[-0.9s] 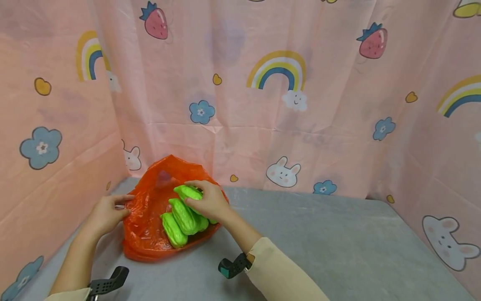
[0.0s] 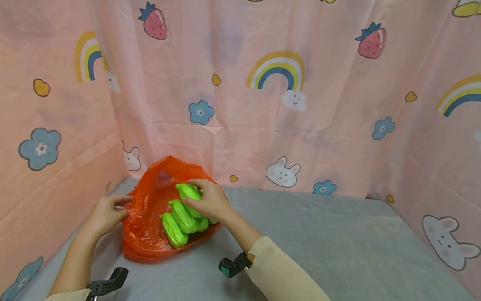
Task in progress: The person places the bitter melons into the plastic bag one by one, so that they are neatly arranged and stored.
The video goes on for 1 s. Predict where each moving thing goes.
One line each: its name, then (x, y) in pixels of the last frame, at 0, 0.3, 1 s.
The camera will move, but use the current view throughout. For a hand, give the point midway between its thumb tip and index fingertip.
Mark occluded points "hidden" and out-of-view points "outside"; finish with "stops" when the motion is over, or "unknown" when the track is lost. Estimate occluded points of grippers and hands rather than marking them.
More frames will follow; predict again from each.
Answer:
right hand: (192, 190) (192, 190) (205, 183)

